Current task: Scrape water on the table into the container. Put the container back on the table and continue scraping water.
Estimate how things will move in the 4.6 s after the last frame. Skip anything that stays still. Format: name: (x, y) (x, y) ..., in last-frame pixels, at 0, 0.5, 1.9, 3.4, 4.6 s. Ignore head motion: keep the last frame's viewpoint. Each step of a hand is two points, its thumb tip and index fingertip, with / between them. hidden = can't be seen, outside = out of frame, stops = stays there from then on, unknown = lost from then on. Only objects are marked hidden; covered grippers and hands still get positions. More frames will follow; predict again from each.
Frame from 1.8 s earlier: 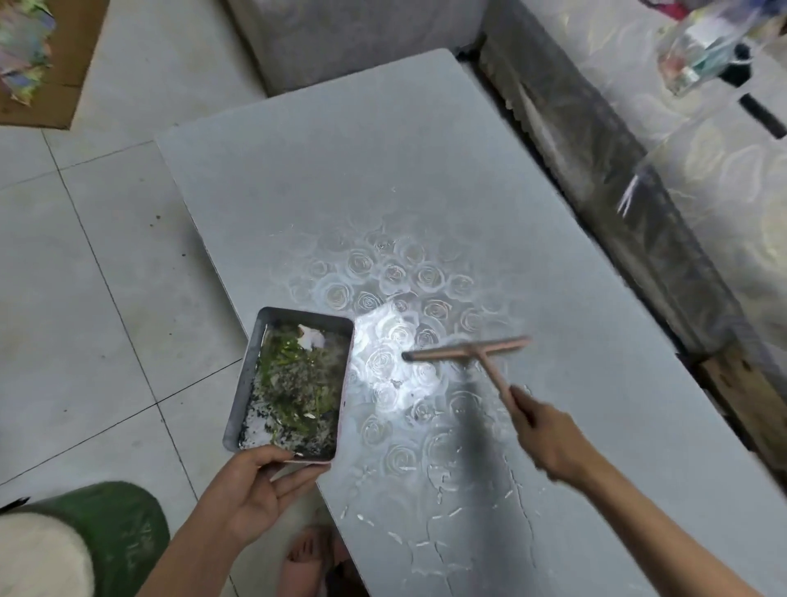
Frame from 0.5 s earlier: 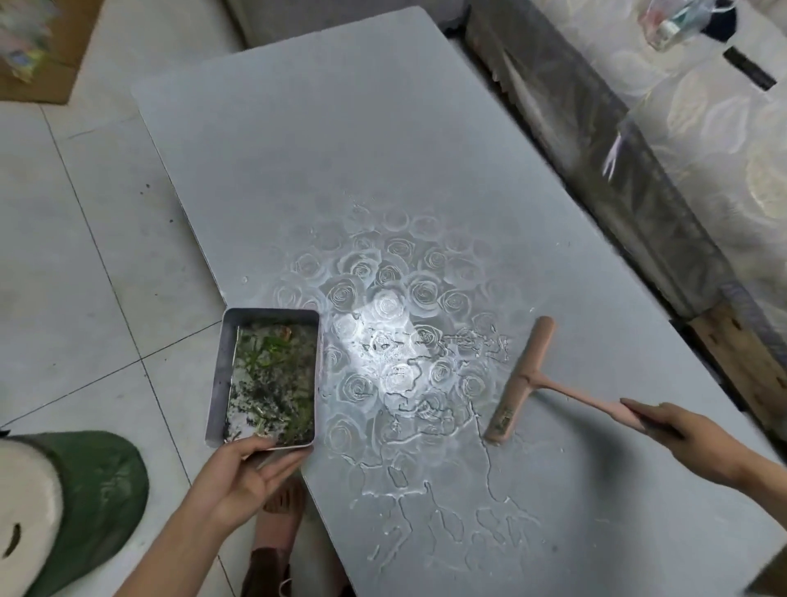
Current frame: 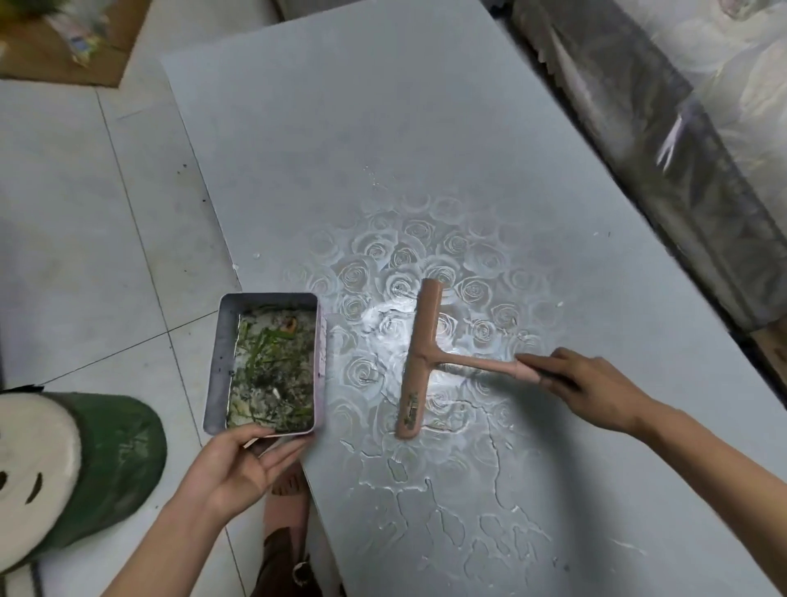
pink squeegee: (443, 357) (437, 333) (326, 324) (227, 275) outside
lilac rectangular container with scraps: (266, 364) (196, 364) (217, 347) (196, 364) outside
left hand: (278, 439)/(285, 421) (226, 432)/(242, 409) (256, 399)/(259, 388) (246, 415)/(251, 403) outside
right hand: (538, 375)/(514, 351) (525, 337)/(508, 320) (400, 314)/(382, 303) (298, 272)/(292, 264) outside

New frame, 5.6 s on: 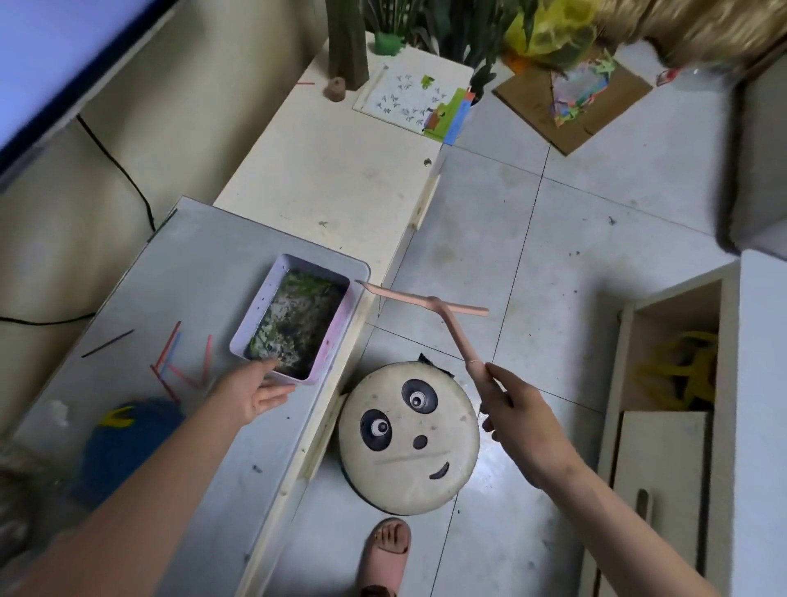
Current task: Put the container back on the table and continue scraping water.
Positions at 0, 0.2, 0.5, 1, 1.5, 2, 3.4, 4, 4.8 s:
pink squeegee: (443, 311) (483, 319) (631, 390) outside outside outside outside outside outside
lilac rectangular container with scraps: (296, 319) (297, 320) (349, 338) hidden hidden hidden hidden hidden hidden
left hand: (279, 362)/(280, 363) (299, 372)/(278, 354) (494, 394)/(472, 342) outside/(767, 473) outside (786, 333)/outside (778, 265)/(782, 261) outside outside
right hand: (476, 362)/(470, 386) (524, 385)/(513, 408) (690, 494)/(676, 480) outside outside outside outside outside outside

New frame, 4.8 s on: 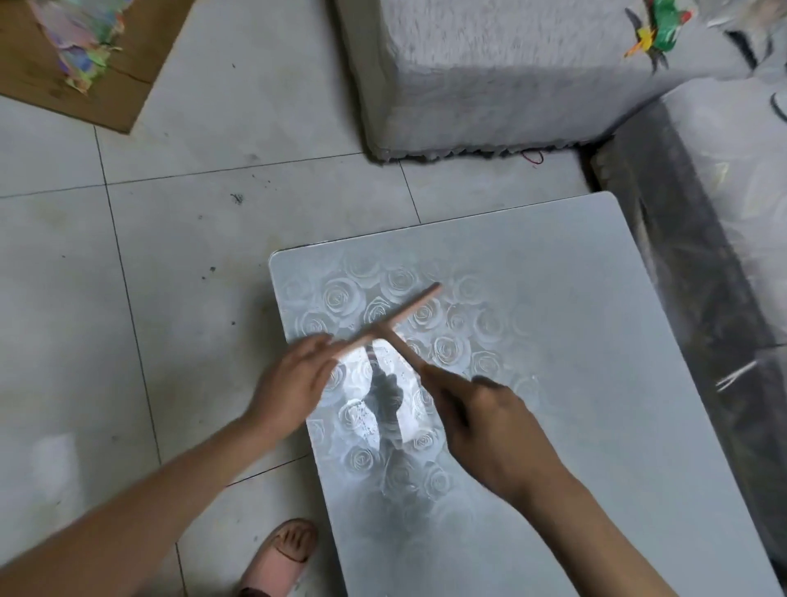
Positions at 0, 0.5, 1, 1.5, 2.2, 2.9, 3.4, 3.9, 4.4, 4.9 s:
pink squeegee: (389, 335) (451, 432) (424, 438) (415, 413) (490, 507) (539, 419) (582, 420) (494, 275) (528, 262) (530, 250)
left hand: (332, 361)/(344, 340) (300, 376)/(289, 360) (266, 383)/(292, 347) (272, 379)/(286, 359) (302, 457)/(330, 420) (370, 398)/(356, 392) (369, 399)/(359, 388) (372, 288)/(383, 273) (390, 246)/(408, 214) (395, 233)/(407, 216)
right hand: (435, 384)/(411, 339) (489, 482)/(479, 427) (471, 483)/(444, 424) (466, 484)/(444, 430) (539, 574)/(517, 532) (578, 493)/(570, 484) (626, 480)/(610, 474) (517, 319)/(512, 314) (552, 326)/(565, 271) (548, 287)/(530, 229)

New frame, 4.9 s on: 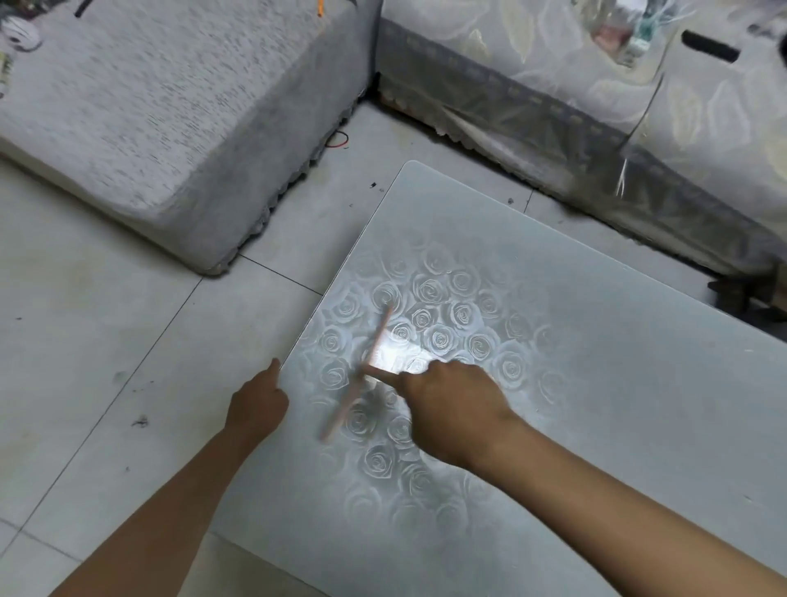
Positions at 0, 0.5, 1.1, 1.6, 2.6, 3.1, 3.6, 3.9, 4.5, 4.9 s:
pink squeegee: (373, 372) (358, 358) (400, 311) (411, 316) (423, 213) (452, 236) (451, 223) (469, 188) (459, 236) (540, 319)
left hand: (275, 390)/(273, 358) (293, 395)/(281, 363) (287, 374)/(285, 363) (321, 374)/(290, 329) (337, 335)/(341, 319) (333, 324)/(340, 320) (345, 300)/(351, 294) (368, 285)/(374, 254) (366, 288)/(376, 264) (376, 287)/(378, 264)
right hand: (412, 392)/(358, 351) (394, 377)/(343, 331) (450, 305)/(428, 298) (472, 323)/(450, 310) (464, 213)/(445, 218) (487, 219)/(493, 237) (479, 241)/(444, 221) (493, 189)/(485, 196) (489, 242)/(457, 222) (576, 345)/(541, 302)

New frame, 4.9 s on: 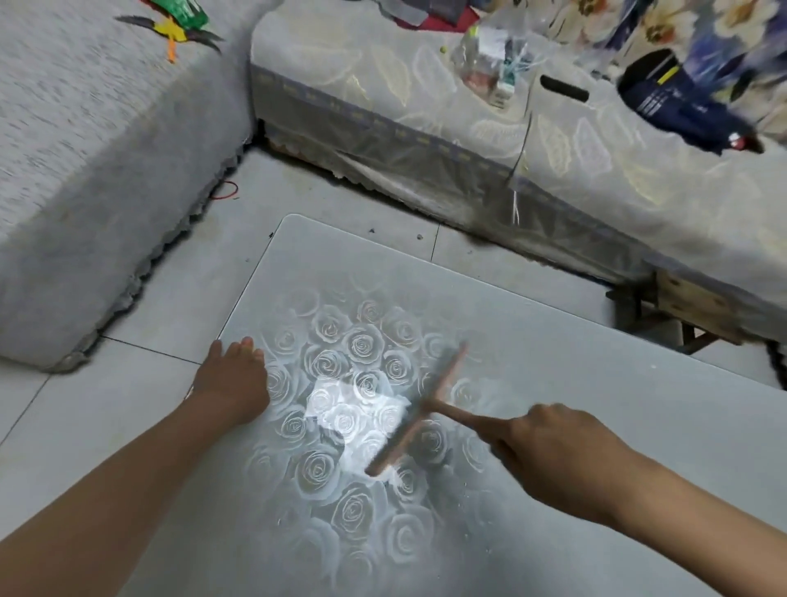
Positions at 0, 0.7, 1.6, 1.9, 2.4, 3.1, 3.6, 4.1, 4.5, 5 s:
pink squeegee: (437, 406) (452, 480) (613, 585) outside (636, 461) (531, 341) (554, 325) (643, 387) (652, 410) (700, 395)
left hand: (254, 374)/(258, 342) (326, 496)/(339, 442) (439, 539)/(441, 482) (468, 542)/(465, 490) (470, 497)/(465, 467) (451, 392)/(439, 363) (457, 398)/(437, 361) (456, 394)/(436, 365) (455, 388)/(434, 375) (540, 437)/(537, 397)
right hand: (484, 430)/(433, 388) (509, 497)/(480, 478) outside outside (692, 492)/(655, 473) (582, 347)/(559, 338) (608, 330)/(580, 322) (705, 412)/(674, 402) (713, 455)/(683, 435) (733, 427)/(712, 431)

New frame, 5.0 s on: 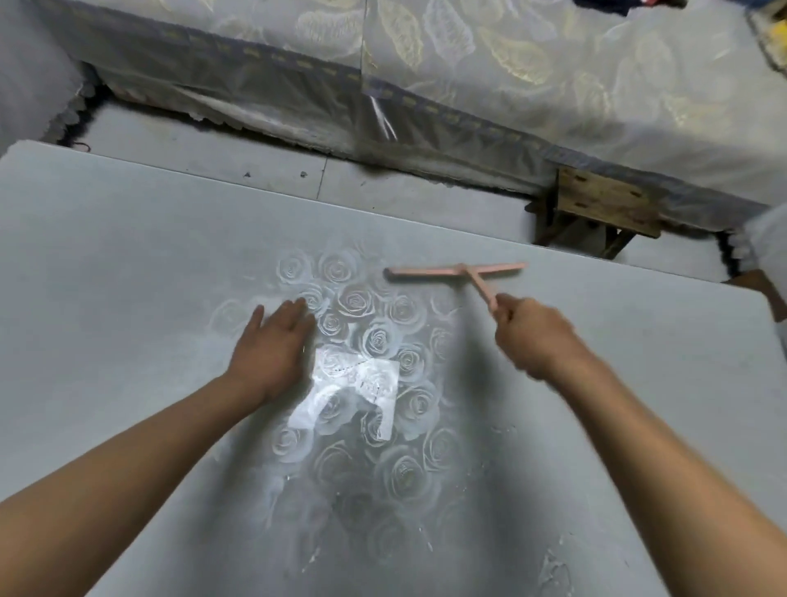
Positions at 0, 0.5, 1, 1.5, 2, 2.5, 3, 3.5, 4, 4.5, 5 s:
pink squeegee: (472, 275) (513, 270) (523, 319) (486, 427) (404, 481) (167, 539) outside (84, 481) (124, 471) (95, 494) outside
left hand: (305, 350)/(312, 308) (349, 383)/(349, 336) (338, 409)/(341, 350) (280, 498)/(285, 428) (200, 558)/(197, 477) outside/(112, 575) (96, 586)/(110, 546) (85, 468)/(104, 449) (114, 485)/(131, 454) (105, 495)/(121, 476) outside
right hand: (502, 305)/(491, 315) (536, 277)/(522, 275) (560, 354)/(528, 330) (528, 472)/(500, 414) (490, 514)/(447, 466) (266, 553)/(217, 517) outside/(193, 566) (107, 574)/(96, 519) (162, 561)/(139, 498) (116, 584)/(98, 520) outside

